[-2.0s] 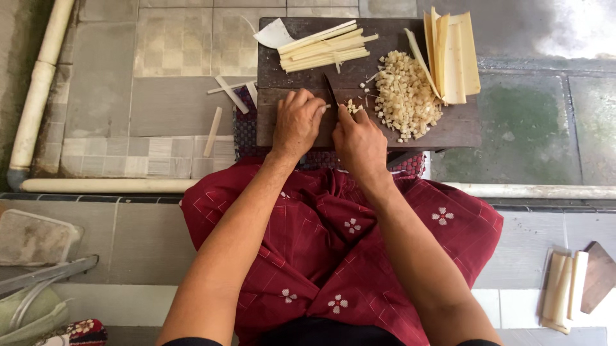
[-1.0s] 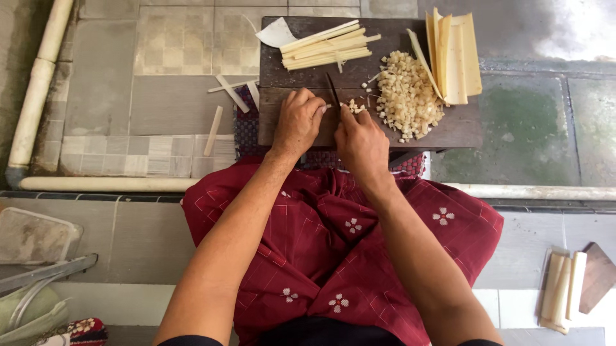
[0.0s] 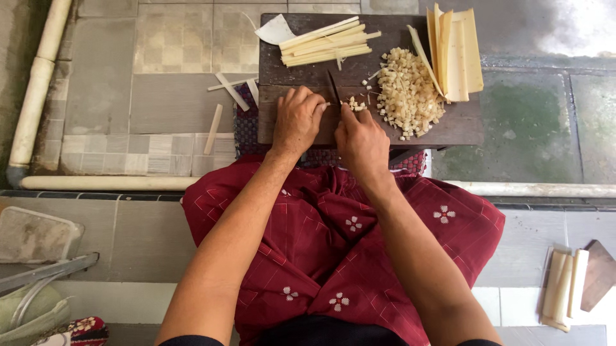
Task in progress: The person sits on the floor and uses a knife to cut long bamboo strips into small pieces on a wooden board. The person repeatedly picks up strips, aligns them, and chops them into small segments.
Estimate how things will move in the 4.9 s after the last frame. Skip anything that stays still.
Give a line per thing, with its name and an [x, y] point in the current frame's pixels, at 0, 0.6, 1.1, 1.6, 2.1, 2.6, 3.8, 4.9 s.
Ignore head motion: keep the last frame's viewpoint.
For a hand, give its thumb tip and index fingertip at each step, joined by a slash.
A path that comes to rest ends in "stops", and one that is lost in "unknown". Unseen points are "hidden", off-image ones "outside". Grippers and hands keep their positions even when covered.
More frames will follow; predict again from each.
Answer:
dark-bladed knife: [338, 96] [330, 110] [335, 99] [331, 105] [331, 103] [325, 100] [331, 116] [331, 112]
right hand: [342, 125]/[344, 105] [336, 138]/[340, 116] [340, 129]/[343, 109] [338, 136]/[340, 112] [339, 130]/[341, 114] [332, 128]/[333, 106] [338, 143]/[341, 124] [340, 137]/[341, 119]

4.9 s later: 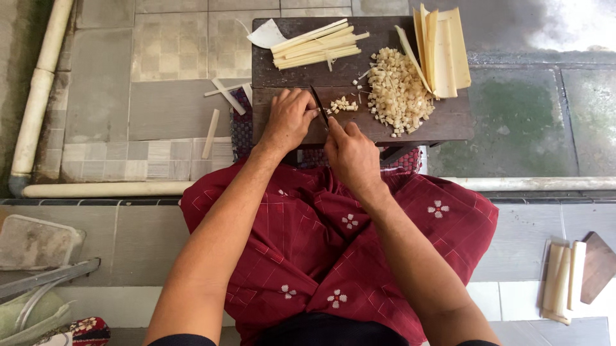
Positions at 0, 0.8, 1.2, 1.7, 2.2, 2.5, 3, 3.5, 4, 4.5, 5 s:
dark-bladed knife: [322, 111] [320, 116] [324, 99] [322, 120] [322, 102] [319, 115] [310, 101] [317, 109] [318, 117] [323, 100] [321, 117]
right hand: [332, 136]/[332, 118] [327, 145]/[329, 124] [330, 122]/[332, 105] [329, 150]/[330, 128] [327, 124]/[330, 106] [328, 142]/[329, 122] [318, 130]/[319, 107] [329, 136]/[329, 118] [326, 146]/[327, 125] [328, 124]/[329, 107] [329, 146]/[330, 126]

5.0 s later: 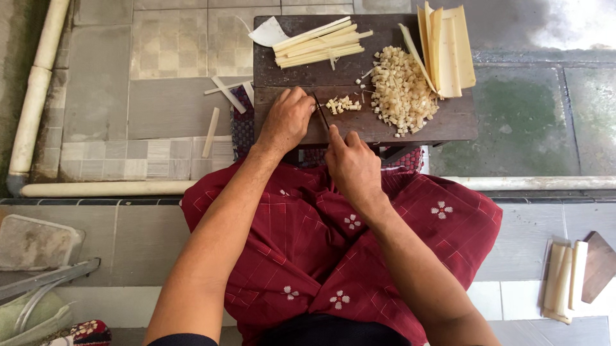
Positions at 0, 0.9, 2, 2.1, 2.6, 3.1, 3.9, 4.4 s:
dark-bladed knife: [324, 117] [328, 115] [327, 116] [327, 117] [325, 102] [323, 114] stops
right hand: [332, 147]/[334, 126] [334, 145]/[337, 123] [335, 146]/[337, 125] [335, 149]/[337, 126] [332, 124]/[333, 106] [329, 143]/[332, 123] [329, 139]/[332, 119] [327, 143]/[329, 120]

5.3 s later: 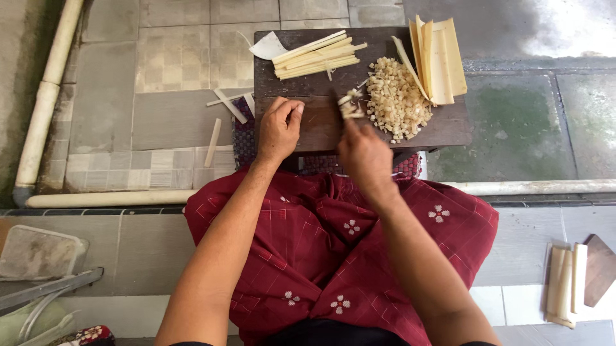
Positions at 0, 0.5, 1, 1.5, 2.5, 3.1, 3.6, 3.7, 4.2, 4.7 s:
dark-bladed knife: [341, 111] [351, 112] [352, 87] [355, 88] [344, 79] [421, 48] [425, 49] [425, 50] [345, 92] [345, 104]
long bamboo strip: hidden hidden hidden [319, 64] [325, 78] [294, 65] [301, 77] [305, 88] [297, 109] [294, 114]
thin bamboo sliver: hidden hidden hidden hidden hidden [347, 106] [363, 90] stops
left hand: [301, 107]/[302, 108] [304, 109]/[303, 109] [324, 77]/[325, 70] [333, 61]/[330, 61] [324, 80]/[332, 76] [296, 72]/[297, 68] [308, 80]/[307, 80] [314, 88]/[310, 85] [312, 108]/[310, 104] [326, 106]/[322, 106]
right hand: [348, 136]/[349, 121] [358, 135]/[362, 118] [353, 105]/[357, 89] [358, 107]/[358, 94] [330, 85]/[327, 93] [400, 73]/[399, 79] [408, 64]/[419, 81] [407, 55]/[433, 48] [355, 111]/[356, 105] [348, 128]/[354, 114]

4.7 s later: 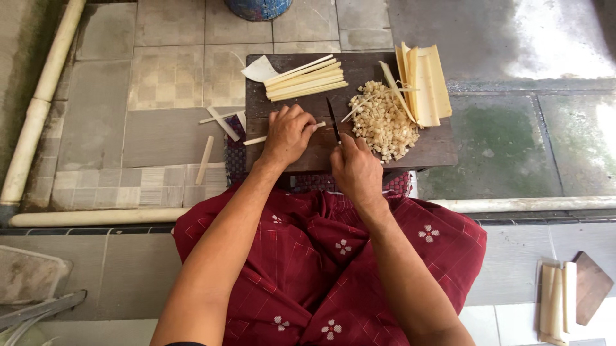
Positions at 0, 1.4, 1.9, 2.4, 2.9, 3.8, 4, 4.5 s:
dark-bladed knife: [335, 126] [318, 119] [321, 140] [319, 121] [320, 141] [324, 134] [324, 139] [329, 119]
left hand: [316, 127]/[313, 126] [314, 138]/[313, 133] stops
right hand: [338, 149]/[344, 136] [325, 143]/[324, 124] [327, 168]/[327, 148] [326, 148]/[324, 128] [327, 171]/[328, 152] [331, 165]/[332, 146] [330, 173]/[331, 152] [335, 146]/[334, 129]

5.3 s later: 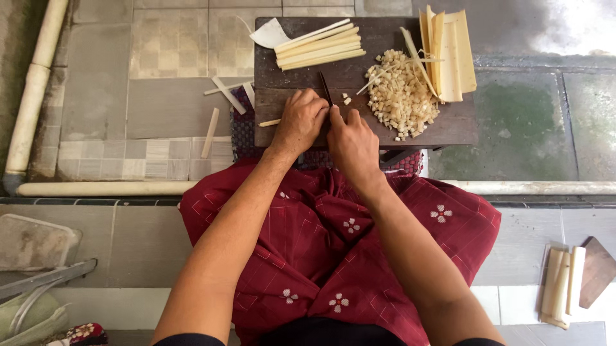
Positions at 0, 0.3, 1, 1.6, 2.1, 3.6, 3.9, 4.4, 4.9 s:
dark-bladed knife: [328, 96] [339, 95] [327, 101] [332, 112] [324, 92] [334, 108] [336, 121] [339, 95] [336, 120]
right hand: [335, 130]/[336, 106] [343, 125]/[347, 104] [334, 133]/[338, 111] [337, 144]/[342, 125] [329, 122]/[332, 99] [340, 140]/[343, 121] [343, 154]/[347, 134] [341, 124]/[345, 104] [342, 152]/[346, 131]

